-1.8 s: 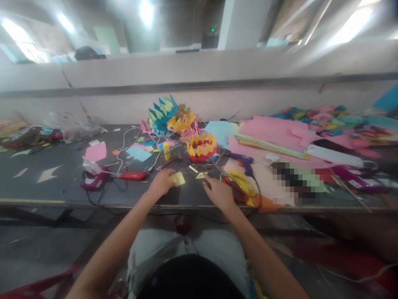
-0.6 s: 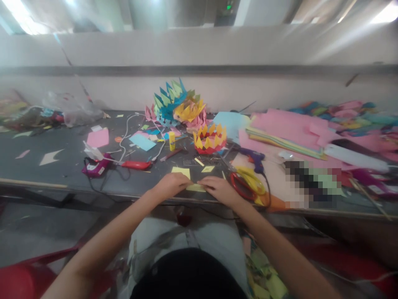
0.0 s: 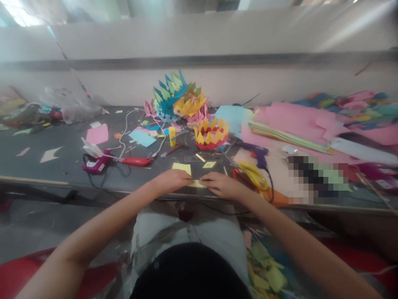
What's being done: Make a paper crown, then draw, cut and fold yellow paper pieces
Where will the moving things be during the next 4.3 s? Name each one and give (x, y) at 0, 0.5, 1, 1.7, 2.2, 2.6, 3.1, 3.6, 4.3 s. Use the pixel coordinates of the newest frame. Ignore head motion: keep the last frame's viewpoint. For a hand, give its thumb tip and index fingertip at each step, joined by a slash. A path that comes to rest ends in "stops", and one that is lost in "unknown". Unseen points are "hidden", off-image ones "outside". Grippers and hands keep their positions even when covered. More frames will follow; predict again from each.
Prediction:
small yellow paper square: (197, 184) (197, 183) (196, 183) (199, 182) (194, 181) (193, 180) (190, 175) (196, 184) (197, 187)
left hand: (187, 184)/(193, 184) (187, 185)/(191, 185) (186, 190)/(193, 187) (192, 184)/(193, 181) (190, 182)/(192, 183) (189, 182)/(191, 183) (189, 176)/(191, 173) (191, 176)/(187, 183) (193, 181)/(192, 183)
right hand: (207, 185)/(198, 185) (207, 187)/(198, 187) (207, 188)/(198, 188) (198, 188)/(198, 183) (195, 188)/(194, 182) (194, 184)/(195, 182) (195, 177)/(195, 181) (198, 177)/(200, 181) (199, 182)/(195, 181)

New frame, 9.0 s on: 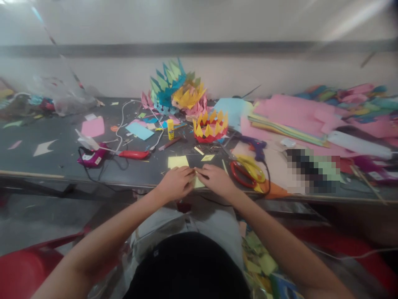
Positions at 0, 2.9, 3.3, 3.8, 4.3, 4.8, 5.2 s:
small yellow paper square: (198, 180) (197, 167) (199, 175) stops
left hand: (192, 183)/(197, 176) (196, 174)/(193, 173) (194, 171)/(192, 174) (192, 171)/(192, 172) (195, 175)/(199, 175) stops

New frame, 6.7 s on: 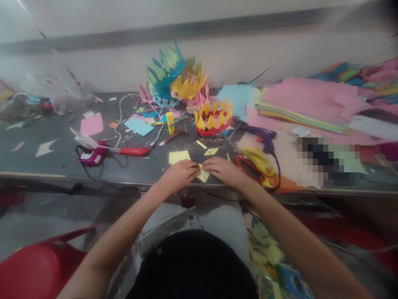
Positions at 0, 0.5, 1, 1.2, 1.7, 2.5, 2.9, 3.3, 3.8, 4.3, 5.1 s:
left hand: (199, 174)/(199, 173) (199, 174)/(200, 172) (199, 173)/(200, 171) (198, 173)/(200, 171) (197, 175)/(200, 173) (201, 183)/(201, 167) (200, 193)/(200, 172) (203, 194)/(200, 169) (202, 201)/(198, 178) (197, 165)/(201, 164) (196, 166)/(196, 168)

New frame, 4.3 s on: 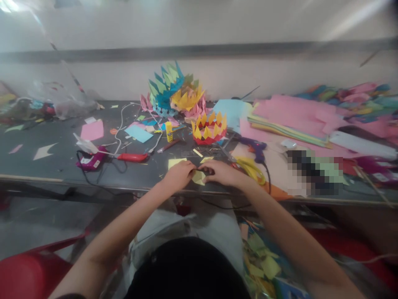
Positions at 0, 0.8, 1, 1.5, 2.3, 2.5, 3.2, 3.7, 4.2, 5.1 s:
left hand: (193, 172)/(197, 171) (192, 173)/(192, 175) (192, 174)/(193, 175) (191, 173)/(193, 175) (187, 175)/(190, 176) (190, 177)/(187, 179) (189, 182)/(195, 178) (192, 187)/(198, 177) (192, 182)/(198, 174) (197, 180)/(194, 182)
right hand: (202, 181)/(197, 170) (201, 174)/(198, 171) (197, 175)/(195, 175) (197, 176)/(194, 177) (198, 177)/(194, 178) (198, 177)/(194, 179) (203, 176)/(198, 177) (204, 178)/(199, 177) (207, 180)/(203, 179) (202, 183)/(199, 178)

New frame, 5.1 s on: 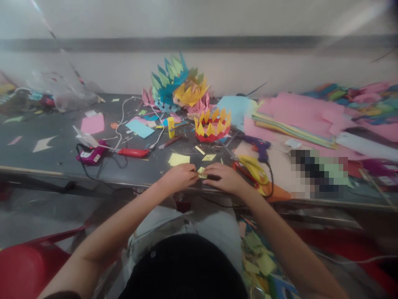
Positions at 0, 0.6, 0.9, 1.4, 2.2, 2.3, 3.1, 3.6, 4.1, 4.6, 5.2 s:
left hand: (199, 178)/(196, 180) (197, 178)/(199, 178) (197, 178)/(200, 177) (194, 181)/(194, 184) (200, 185)/(200, 181) (200, 185)/(201, 180) (198, 187)/(202, 180) (198, 185)/(200, 178) (198, 190)/(203, 179) (200, 191)/(202, 179) (200, 176)/(202, 177)
right hand: (204, 181)/(201, 176) (203, 177)/(201, 180) (202, 174)/(202, 176) (202, 175)/(203, 176) (203, 176)/(207, 176) (205, 176)/(208, 177) (206, 174)/(208, 177) (206, 173)/(208, 176) (206, 173)/(208, 176) (206, 174)/(209, 171) (209, 170)/(209, 171)

